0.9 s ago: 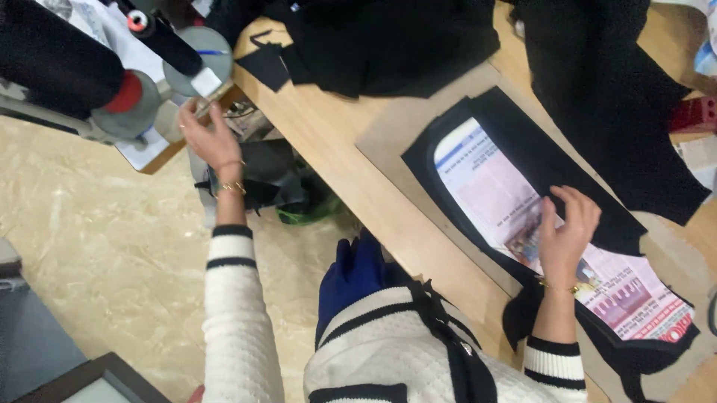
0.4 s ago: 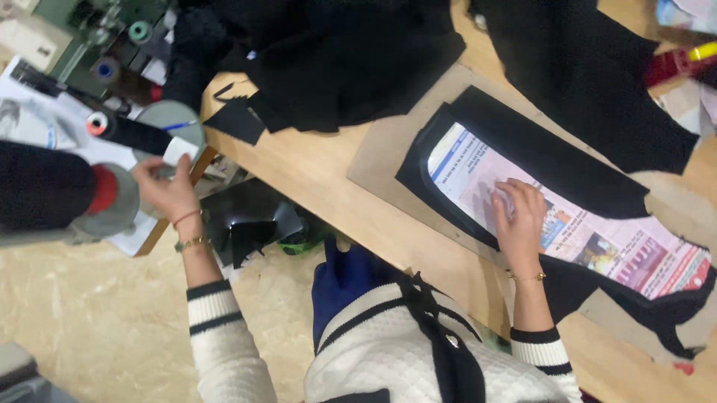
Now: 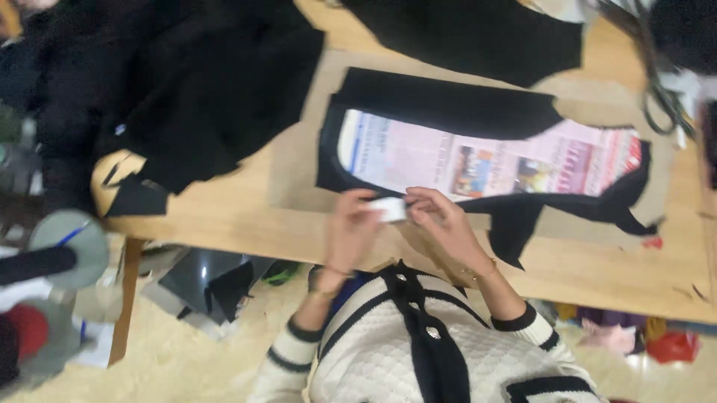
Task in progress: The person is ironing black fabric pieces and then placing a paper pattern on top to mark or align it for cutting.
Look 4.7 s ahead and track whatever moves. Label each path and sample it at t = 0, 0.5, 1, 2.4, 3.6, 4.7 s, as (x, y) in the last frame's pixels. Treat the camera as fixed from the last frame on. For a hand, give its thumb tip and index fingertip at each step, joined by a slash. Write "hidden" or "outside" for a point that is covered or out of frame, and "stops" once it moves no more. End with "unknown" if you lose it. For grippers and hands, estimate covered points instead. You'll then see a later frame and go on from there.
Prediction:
white tailor's chalk: (388, 209) (612, 222) (684, 189) (648, 203) hidden (601, 212)
left hand: (373, 212)/(364, 194) (589, 209)/(594, 197) (602, 173)/(623, 163) (603, 170)/(622, 164) (437, 216)/(433, 188) (431, 216)/(424, 183)
right hand: (411, 212)/(409, 189) (609, 219)/(605, 216) (679, 191)/(700, 179) (651, 203)/(652, 199) (552, 75)/(562, 48) outside

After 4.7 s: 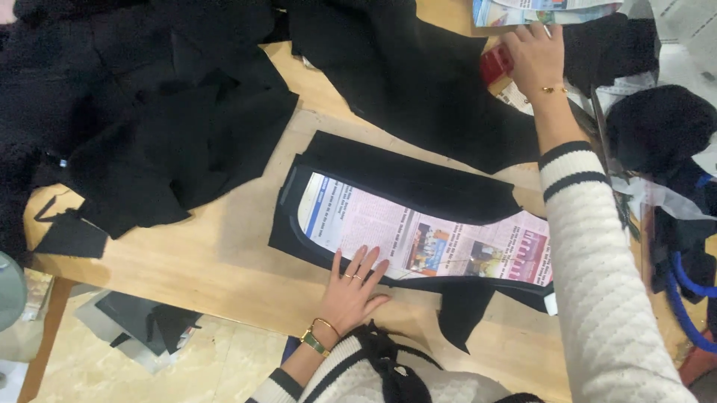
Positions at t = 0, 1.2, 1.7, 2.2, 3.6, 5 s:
long wooden block: hidden hidden hidden (543, 50) (463, 266) (461, 246)
left hand: (390, 298)/(386, 264) (253, 67)/(231, 28) (255, 65)/(236, 29) (256, 69)/(236, 33) (389, 261)/(390, 247) (556, 269)/(571, 264)

